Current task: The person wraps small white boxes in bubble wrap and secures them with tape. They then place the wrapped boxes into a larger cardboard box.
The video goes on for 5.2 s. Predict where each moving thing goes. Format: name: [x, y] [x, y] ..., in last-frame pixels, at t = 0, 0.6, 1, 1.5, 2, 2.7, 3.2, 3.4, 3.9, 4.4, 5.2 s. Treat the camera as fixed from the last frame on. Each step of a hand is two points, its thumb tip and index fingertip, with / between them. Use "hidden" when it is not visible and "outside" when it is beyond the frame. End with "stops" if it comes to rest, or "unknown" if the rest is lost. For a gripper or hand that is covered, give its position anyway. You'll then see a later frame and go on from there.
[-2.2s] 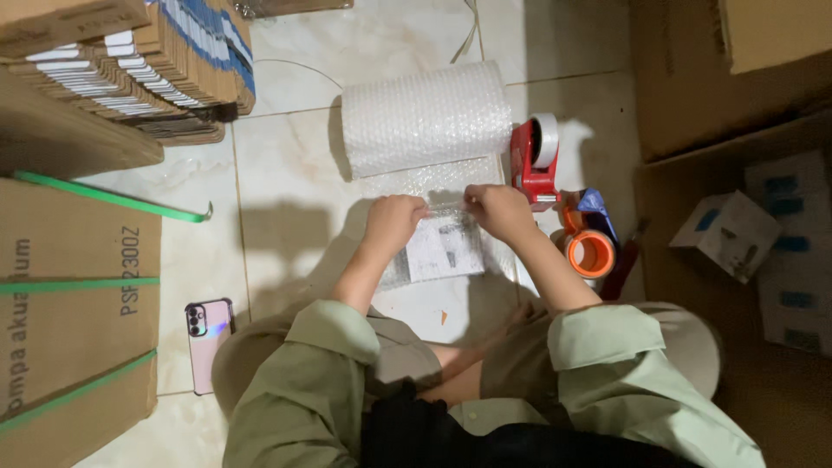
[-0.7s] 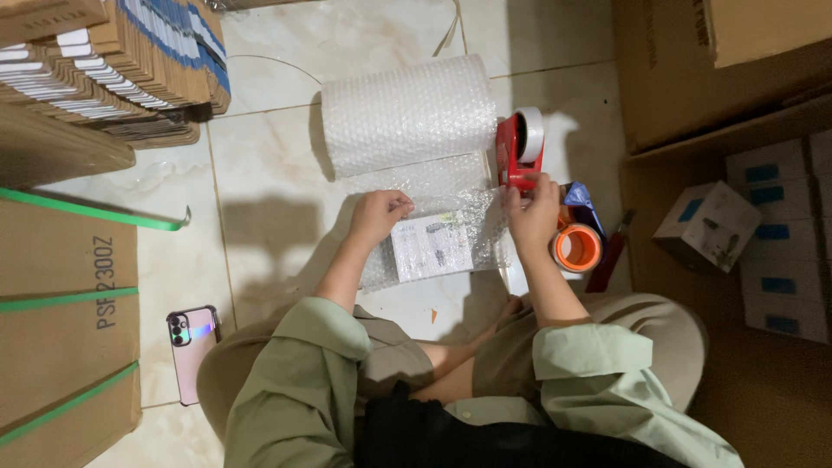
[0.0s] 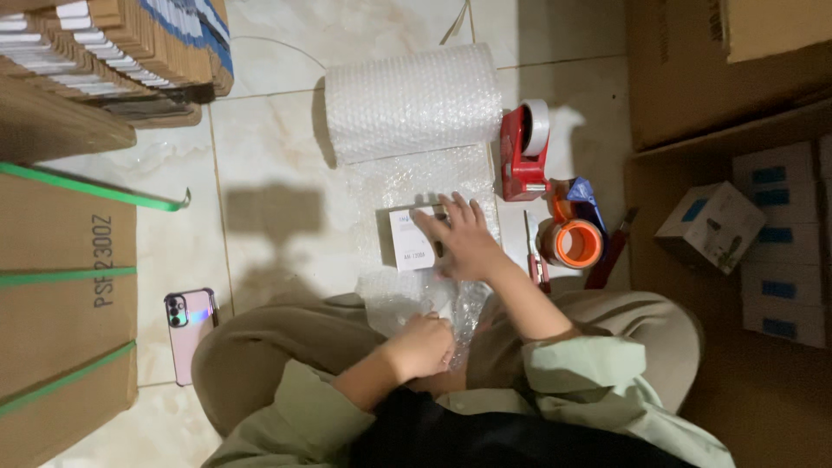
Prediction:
small white product box: [426, 237] [428, 242] [428, 247] [428, 247] [434, 252] [431, 246] stops
bubble wrap sheet: [424, 266] [423, 270] [426, 270] [426, 267] [429, 242] [424, 237] [433, 239] [433, 239] [436, 235] [429, 234] [427, 240]
red tape dispenser: [524, 152] [524, 152] [524, 152] [524, 152] [524, 152] [524, 152] [524, 152] [527, 147] [528, 129] [526, 126] [523, 135]
left hand: [446, 359]/[443, 361] [441, 356]/[439, 357] [441, 361]/[440, 360] [442, 363]/[439, 362] [421, 242]/[423, 244] [419, 213]/[418, 213] [420, 212]/[420, 212] [420, 212]/[420, 212] [421, 211]/[421, 209] [421, 211]/[418, 202] [416, 209]/[417, 192]
right hand: [441, 269]/[420, 212] [448, 264]/[415, 218] [448, 269]/[413, 224] [444, 273]/[414, 226] [455, 253]/[451, 245] [442, 212]/[443, 208] [524, 179]/[548, 169] [511, 185]/[540, 172] [542, 158]/[543, 164] [508, 179]/[511, 179] [415, 214]/[411, 192]

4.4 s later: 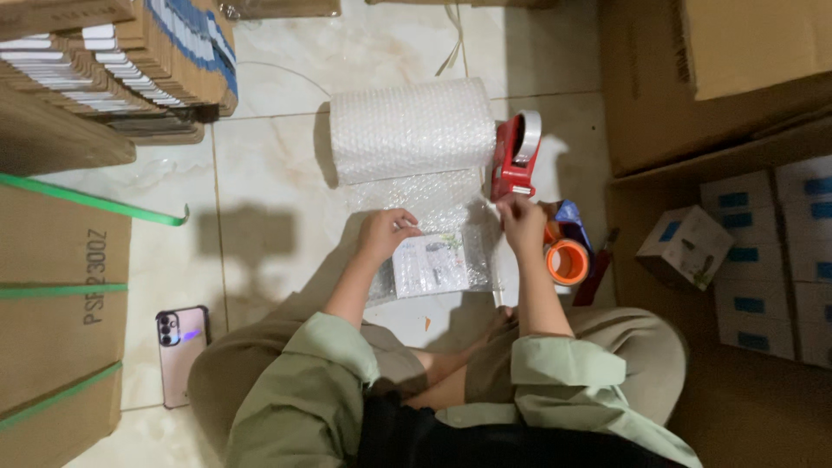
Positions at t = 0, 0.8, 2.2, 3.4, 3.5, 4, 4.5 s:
small white product box: [430, 264] [428, 267] [426, 271] [439, 307] [438, 306] [437, 302] [427, 278]
bubble wrap roll: [412, 130] [412, 130] [412, 130] [423, 205] [421, 205] [412, 130] [400, 94]
bubble wrap sheet: [426, 257] [424, 264] [420, 268] [436, 306] [434, 306] [433, 301] [430, 275]
left hand: [419, 235]/[416, 227] [414, 233]/[415, 217] [391, 233]/[410, 225] [386, 291]/[406, 286] [402, 281]/[409, 281] [430, 288]/[413, 288] [413, 235]/[417, 235]
right hand: [500, 206]/[503, 206] [413, 238]/[409, 217] [441, 307]/[409, 245] [444, 315]/[420, 267] [441, 315]/[417, 269] [429, 273]/[426, 234] [424, 284]/[421, 249]

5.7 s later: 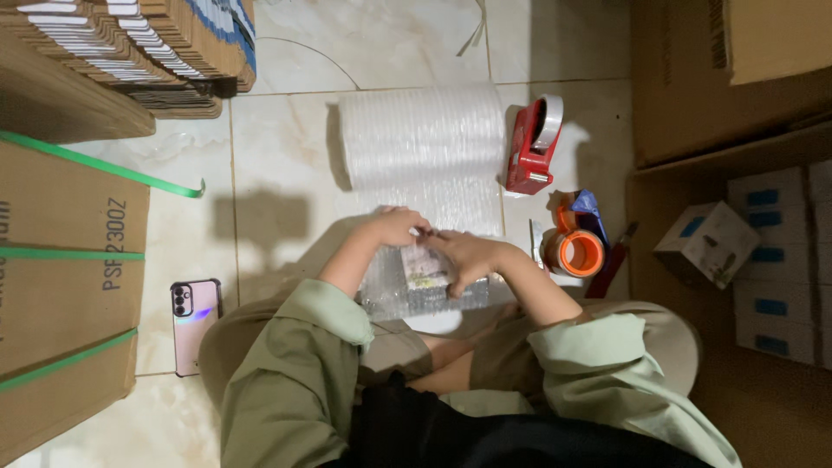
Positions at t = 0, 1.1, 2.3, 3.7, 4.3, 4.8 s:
bubble wrap roll: [421, 135] [425, 145] [444, 168] [429, 81] stops
bubble wrap sheet: [437, 273] [440, 254] [439, 258] [425, 263] [435, 260] [438, 255]
red-handled knife: [536, 247] [536, 247] [536, 247] [452, 208] [493, 204] [532, 241]
left hand: [414, 240]/[430, 237] [426, 221]/[432, 228] [438, 230]/[435, 233] [388, 224]/[388, 175] [370, 226]/[377, 191] [373, 225]/[378, 189]
right hand: [450, 304]/[425, 251] [442, 286]/[428, 242] [445, 253]/[443, 224] [455, 211]/[434, 194] [499, 203]/[481, 204] [542, 244]/[543, 220]

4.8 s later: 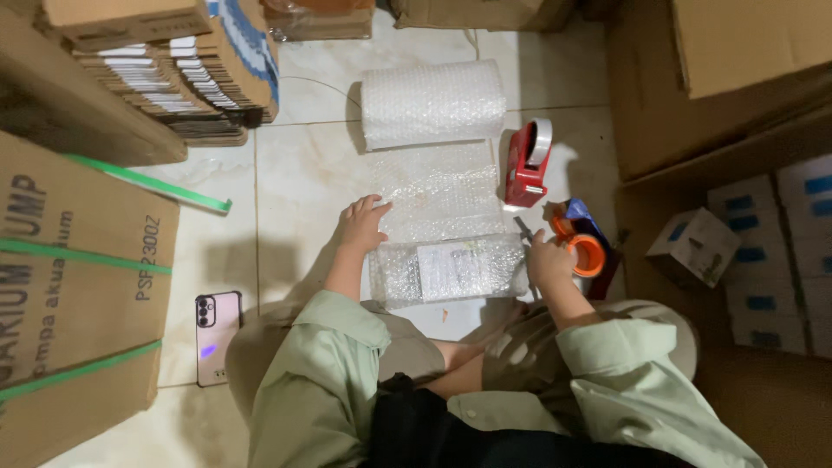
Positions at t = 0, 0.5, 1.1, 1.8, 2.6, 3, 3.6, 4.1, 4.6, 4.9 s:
small white product box: [449, 269] [453, 269] [461, 300] [462, 302] [458, 258] [460, 276] [460, 270] [460, 270] [463, 274] [460, 280]
bubble wrap sheet: [447, 266] [455, 268] [466, 298] [469, 299] [454, 257] [457, 276] [457, 270] [456, 270] [460, 274] [460, 279]
red-handled knife: [534, 250] [539, 267] stops
left hand: [387, 239]/[391, 207] [434, 236]/[435, 228] [484, 238]/[478, 229] [453, 255]/[465, 226] [452, 239]/[458, 214] [463, 286]/[471, 267] [464, 288]/[472, 280] [462, 284]/[473, 277] [466, 288]/[477, 282] [467, 290]/[468, 294]
right hand: [543, 254]/[543, 233] [432, 255]/[434, 240] [439, 274]/[442, 270] [443, 276]/[450, 263] [458, 267]/[456, 247] [478, 274]/[474, 268] [540, 187]/[546, 180] [528, 186]/[532, 189] [527, 201]/[527, 208] [464, 274]/[467, 284]

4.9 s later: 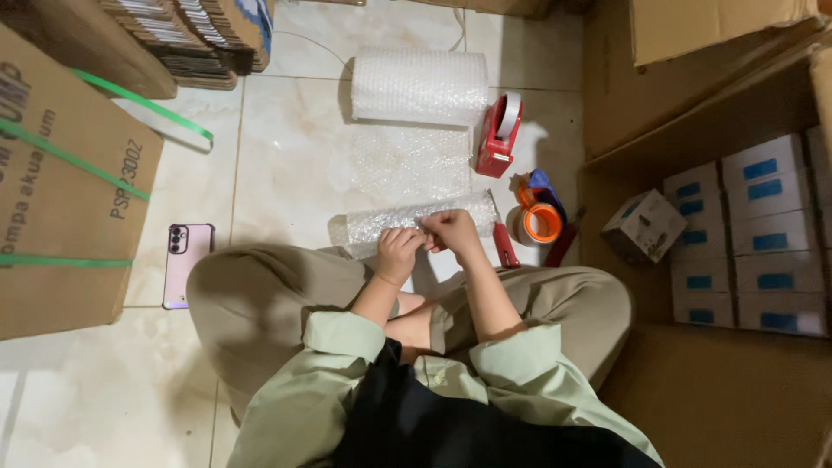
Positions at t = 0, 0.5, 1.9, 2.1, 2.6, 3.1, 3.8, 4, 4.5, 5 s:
small white product box: [419, 225] [417, 226] [429, 232] [429, 243] [435, 244] [431, 221] [424, 222] [419, 228] [417, 232] [430, 230]
bubble wrap sheet: [419, 225] [417, 226] [434, 226] [439, 237] [443, 240] [433, 217] [424, 215] [419, 221] [418, 229] [430, 230]
left hand: [424, 236]/[426, 241] [413, 233]/[406, 225] [433, 258]/[387, 222] [434, 264]/[399, 233] [426, 263]/[402, 235] [430, 247]/[395, 225] [424, 229]/[415, 213] [419, 217]/[409, 219] [419, 219]/[425, 212] [429, 242]/[434, 219]
right hand: [422, 219]/[425, 229] [427, 241]/[436, 234] [455, 218]/[451, 210] [431, 242]/[426, 240] [442, 260]/[439, 233] [470, 248]/[470, 209] [432, 225]/[438, 214] [433, 210]/[437, 216] [426, 219]/[429, 202] [435, 225]/[440, 224]

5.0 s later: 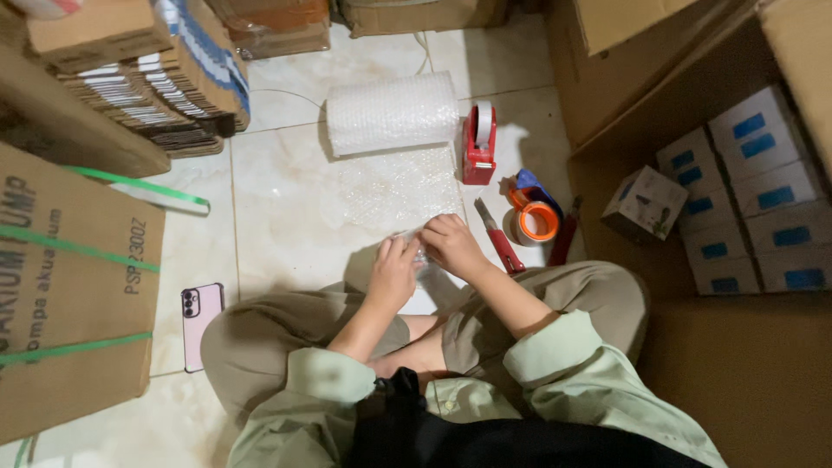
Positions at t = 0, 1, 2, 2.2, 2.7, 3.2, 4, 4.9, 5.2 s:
small white product box: [419, 252] [415, 250] [408, 257] [408, 259] [408, 256] [423, 247] [429, 265] [425, 260] [417, 241]
bubble wrap sheet: [419, 252] [415, 250] [408, 257] [408, 259] [408, 256] [423, 237] [429, 262] [425, 256] [417, 233]
left hand: [420, 264]/[420, 241] [416, 261]/[426, 257] [417, 268]/[418, 273] [415, 269]/[412, 272] [413, 259]/[387, 239] [423, 282]/[373, 232] [414, 295]/[406, 241] [417, 290]/[394, 243] [413, 265]/[379, 242]
right hand: [423, 247]/[428, 244] [482, 170]/[482, 174] [411, 255]/[418, 267] [408, 260]/[428, 271] [432, 262]/[445, 263] [448, 269]/[446, 238] [442, 267]/[431, 253] [428, 272]/[422, 235] [454, 268]/[449, 228]

